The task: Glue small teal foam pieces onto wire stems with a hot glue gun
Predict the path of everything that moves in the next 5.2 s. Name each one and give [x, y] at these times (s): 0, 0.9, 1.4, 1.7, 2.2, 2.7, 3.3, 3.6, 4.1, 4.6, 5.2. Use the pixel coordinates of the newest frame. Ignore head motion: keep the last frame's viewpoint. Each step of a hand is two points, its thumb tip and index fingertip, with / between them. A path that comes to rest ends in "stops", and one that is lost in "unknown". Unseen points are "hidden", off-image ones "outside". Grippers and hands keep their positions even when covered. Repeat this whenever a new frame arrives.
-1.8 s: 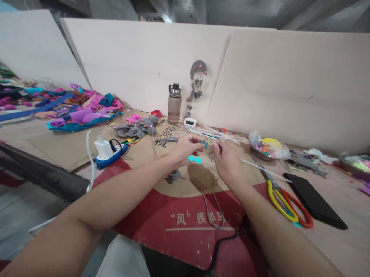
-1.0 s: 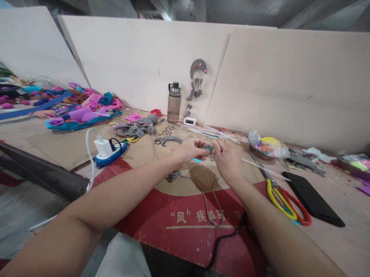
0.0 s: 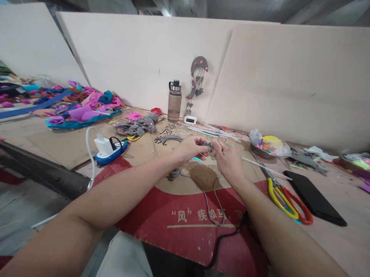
left hand: [213, 151]/[210, 148] [209, 142]/[204, 144] [209, 144]/[205, 146] [211, 145]/[209, 147] [210, 145]/[208, 148] [207, 144]/[206, 147] [212, 142]/[211, 146] [211, 145]/[213, 148] [212, 143]/[213, 148] [207, 140]/[208, 143] [196, 137]/[198, 137]
right hand: [213, 140]/[212, 154] [211, 145]/[213, 152] [212, 146]/[209, 153] [213, 146]/[211, 154] [213, 149]/[211, 152] [209, 146]/[210, 145] [214, 144]/[215, 145] [215, 147]/[215, 147] [211, 143]/[216, 145] [213, 144]/[217, 140] [211, 144]/[218, 149]

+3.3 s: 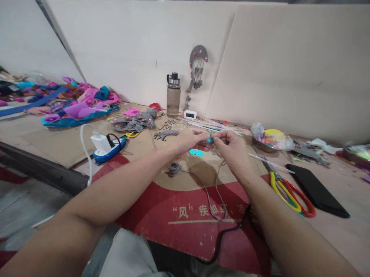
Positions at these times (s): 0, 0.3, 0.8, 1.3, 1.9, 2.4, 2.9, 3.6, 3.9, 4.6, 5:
left hand: [212, 136]/[212, 140] [212, 140]/[214, 143] [213, 137]/[214, 142] [208, 135]/[208, 138] [196, 132]/[198, 132] [196, 134]/[195, 139] [203, 141]/[200, 139] [209, 149]/[209, 148] [208, 145]/[207, 142] [209, 145]/[210, 143] [210, 144]/[210, 141]
right hand: [215, 138]/[216, 140] [216, 142]/[216, 142] [212, 137]/[217, 139] [214, 138]/[218, 134] [212, 138]/[219, 144] [214, 144]/[216, 146] [215, 145]/[215, 147] [213, 146]/[212, 144] [210, 143]/[212, 140] [213, 140]/[213, 143] [214, 141]/[214, 144]

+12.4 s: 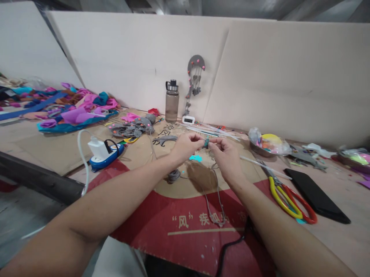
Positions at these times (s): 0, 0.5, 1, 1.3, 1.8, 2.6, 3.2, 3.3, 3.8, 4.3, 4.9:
small teal foam piece with grey cord: [206, 143] [210, 146] [212, 145] [212, 145] [208, 149] [205, 150] [203, 152] [204, 152] [208, 150] stops
left hand: [205, 143]/[204, 144] [208, 145]/[209, 146] [201, 137]/[199, 142] [194, 132]/[190, 141] [187, 139]/[191, 138] [187, 143]/[191, 142] [192, 141]/[193, 139] [194, 141]/[195, 138] [196, 142]/[196, 138] [201, 137]/[198, 140] [205, 141]/[206, 142]
right hand: [209, 143]/[210, 143] [212, 145]/[214, 148] [215, 144]/[218, 147] [215, 145]/[218, 148] [212, 149]/[212, 151] [209, 150]/[208, 153] [207, 153]/[206, 154] [209, 153]/[207, 154] [212, 150]/[211, 152] stops

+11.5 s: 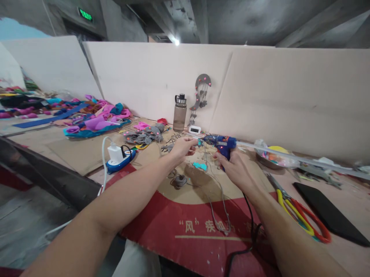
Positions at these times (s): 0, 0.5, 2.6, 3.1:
blue hot glue gun: [224, 145] [223, 146] [224, 146] [232, 145]
right hand: [217, 153]/[217, 153] [217, 153]/[216, 145] [217, 154]/[219, 153] [223, 149]/[225, 150]

